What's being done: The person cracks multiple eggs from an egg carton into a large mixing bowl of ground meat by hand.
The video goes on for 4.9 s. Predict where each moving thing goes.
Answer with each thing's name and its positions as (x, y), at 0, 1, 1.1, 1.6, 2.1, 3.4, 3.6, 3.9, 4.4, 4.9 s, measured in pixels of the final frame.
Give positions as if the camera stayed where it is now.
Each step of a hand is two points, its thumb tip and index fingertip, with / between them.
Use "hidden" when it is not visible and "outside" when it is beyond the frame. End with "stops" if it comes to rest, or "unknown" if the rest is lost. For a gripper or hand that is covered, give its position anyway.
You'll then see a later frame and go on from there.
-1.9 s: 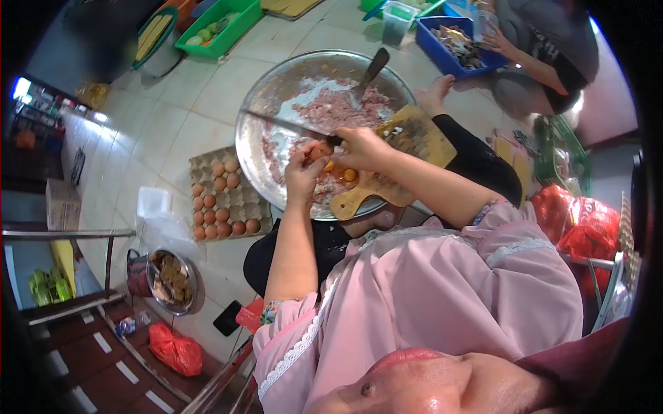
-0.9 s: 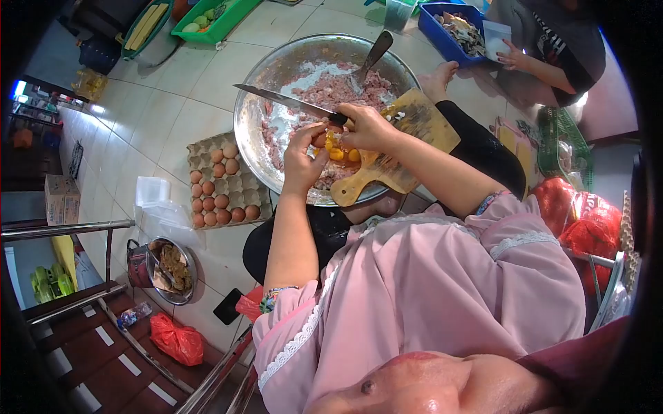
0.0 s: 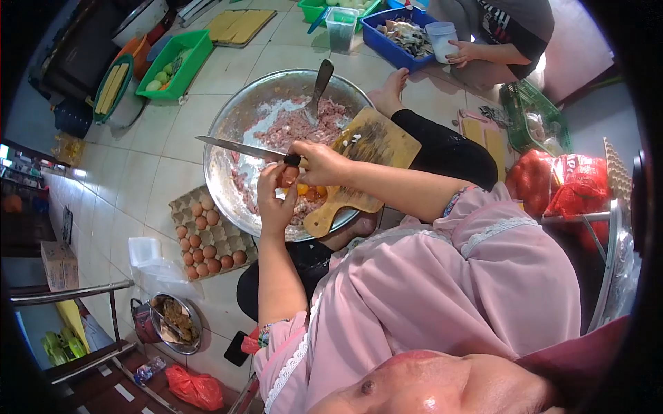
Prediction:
kitchen knife: (255, 152) (410, 40) (415, 38) (417, 23) (417, 30) (408, 39) (381, 49) (325, 101) (305, 120) (304, 150)
brown egg: (289, 176) (238, 191) (236, 190) (225, 200) (224, 201) (221, 202) (224, 195) (224, 195) (214, 200) (199, 244)
lump of beige seasoning: hidden hidden hidden hidden hidden (380, 16) (332, 24) (286, 113) (281, 127) (277, 141)
left hand: (293, 184)/(284, 165) (248, 188)/(234, 182) (246, 187)/(232, 181) (235, 194)/(222, 188) (235, 194)/(222, 190) (230, 197)/(216, 194) (232, 192)/(218, 188) (232, 192)/(217, 189) (221, 196)/(207, 197) (200, 235)/(198, 245)
right hand: (301, 179)/(294, 158) (407, 58)/(417, 53) (403, 54)/(411, 55) (409, 46)/(392, 57) (413, 41)/(404, 46) (396, 54)/(384, 55) (413, 71)/(404, 63) (371, 122)/(360, 105) (350, 143)/(342, 126) (348, 168)/(338, 151)

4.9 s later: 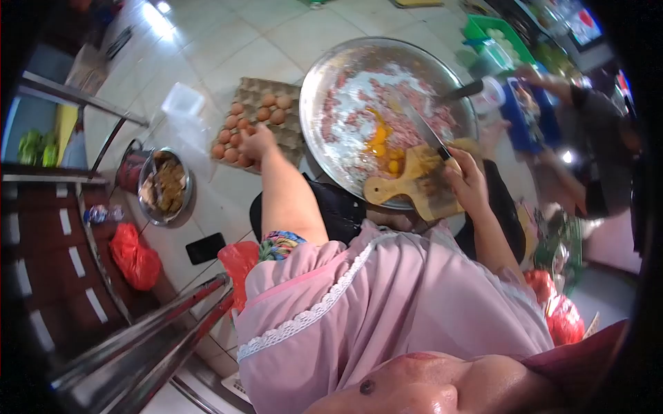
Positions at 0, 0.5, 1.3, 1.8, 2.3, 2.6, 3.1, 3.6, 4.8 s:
kitchen knife: (425, 128) (449, 144) (446, 148) (443, 146) (460, 115) (416, 132) (402, 128) (404, 126) (386, 100)
brown egg: hidden hidden hidden hidden (295, 101) (379, 124) (389, 133) (387, 133) (399, 140)
left hand: (260, 124)/(248, 130) (258, 137)/(246, 143) (251, 135)/(240, 142) (251, 133)/(240, 140) (283, 97)/(288, 98) (372, 119)/(372, 116) (387, 133)/(384, 122) (388, 140)/(382, 120) (390, 151)/(397, 131)
right hand: (447, 171)/(449, 151) (465, 188)/(469, 171) (463, 190)/(464, 173) (461, 190)/(464, 172) (455, 176)/(463, 160) (430, 180)/(435, 162) (422, 174)/(422, 154) (417, 165)/(422, 146) (409, 145)/(413, 126)

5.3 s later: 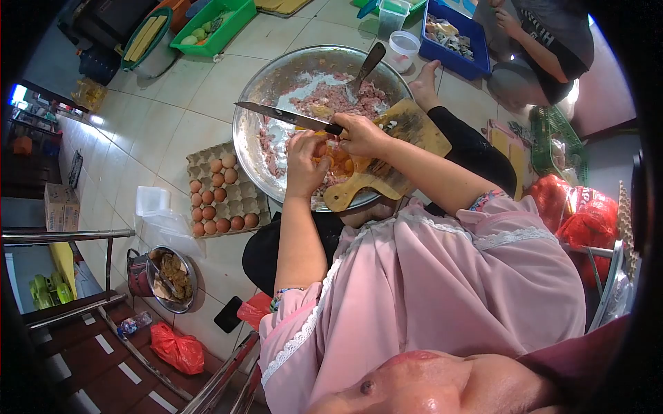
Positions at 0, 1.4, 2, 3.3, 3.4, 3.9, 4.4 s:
kitchen knife: (296, 118) (299, 104) (387, 96) (295, 128) (296, 113) (298, 129) (280, 120)
brown egg: (323, 147) (229, 175) (246, 189) stops
brown egg: (223, 225) (223, 225) hidden (284, 139) (288, 135) (293, 140) (302, 140)
left hand: (322, 156)/(322, 138) (233, 168)/(223, 172) (225, 218)/(224, 229) (280, 135)/(284, 129) (282, 134)/(285, 131) (296, 136)/(289, 127) (303, 140)/(301, 131)
right hand: (342, 143)/(335, 127) (316, 138)/(322, 127) (401, 134)/(405, 129) (344, 149)/(327, 132) (343, 143)/(329, 121) (340, 148)/(324, 131) (313, 143)/(317, 127)

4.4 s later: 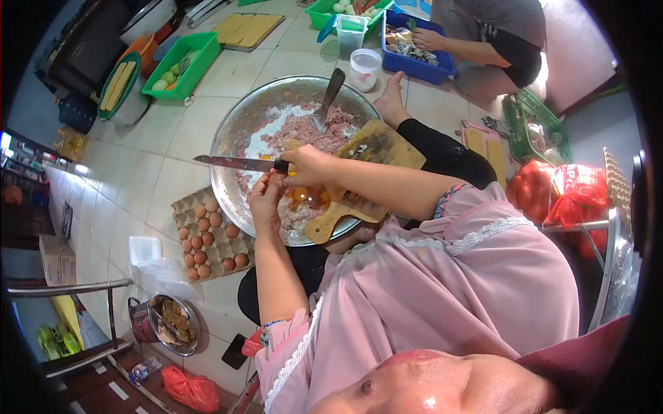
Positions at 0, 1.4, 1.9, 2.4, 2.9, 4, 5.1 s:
kitchen knife: (251, 165) (257, 153) (258, 152) (259, 147) (261, 144) (325, 124) (281, 173)
brown egg: (276, 180) (279, 176) (282, 173) (279, 173) (258, 181) (216, 235) (216, 235)
brown egg: (204, 270) (204, 270) (204, 270) (204, 270) (204, 270) (192, 276) (278, 179)
left hand: (277, 180)/(274, 170) (283, 189)/(282, 168) (283, 190)/(285, 168) (280, 190)/(282, 168) (268, 186)/(255, 168) (201, 264)/(197, 277) (273, 181)/(270, 174)
right hand: (286, 183)/(288, 165) (302, 173)/(298, 158) (305, 172)/(297, 156) (299, 171)/(296, 159) (286, 174)/(290, 163) (346, 155)/(351, 148) (321, 188)/(311, 170)

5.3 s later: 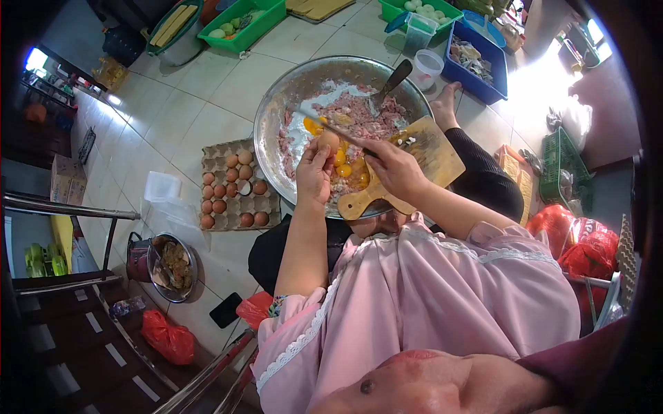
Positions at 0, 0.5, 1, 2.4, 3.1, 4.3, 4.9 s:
kitchen knife: (338, 131) (331, 126) (313, 129) (322, 117) (319, 117) (318, 112) (362, 106)
brown egg: (328, 143) (333, 146) (337, 152) (338, 146) (337, 146) (266, 151) (257, 172)
left hand: (326, 148)/(322, 139) (335, 150)/(327, 137) (339, 154)/(337, 144) (336, 161)/(340, 147) (332, 162)/(339, 146) (275, 153)/(269, 144) (242, 216)/(240, 208)
right hand: (368, 162)/(362, 144) (358, 157)/(359, 136) (349, 160)/(345, 141) (357, 148)/(354, 132) (360, 148)/(354, 131) (331, 146)/(338, 140) (373, 141)/(379, 138)

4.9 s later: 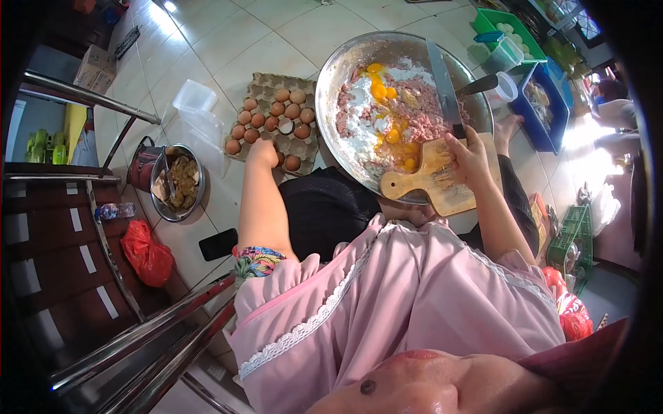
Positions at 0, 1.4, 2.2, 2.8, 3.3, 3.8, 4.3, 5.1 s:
kitchen knife: (448, 96) (388, 104) (381, 90) (385, 89) (393, 89) (393, 87) (392, 86) (445, 99)
brown egg: (277, 158) (379, 113) (386, 123) (391, 130) (394, 127) (394, 127) (389, 127) (284, 128)
left hand: (274, 154)/(274, 144) (382, 118)/(377, 107) (390, 127)/(388, 113) (391, 138)/(396, 116) (393, 141)/(407, 116) (393, 141)/(408, 118) (396, 135)/(393, 114) (294, 166)/(289, 154)
right hand: (446, 133)/(450, 133) (422, 145)/(422, 124) (400, 131)/(407, 116) (411, 132)/(411, 117) (418, 132)/(418, 117) unknown

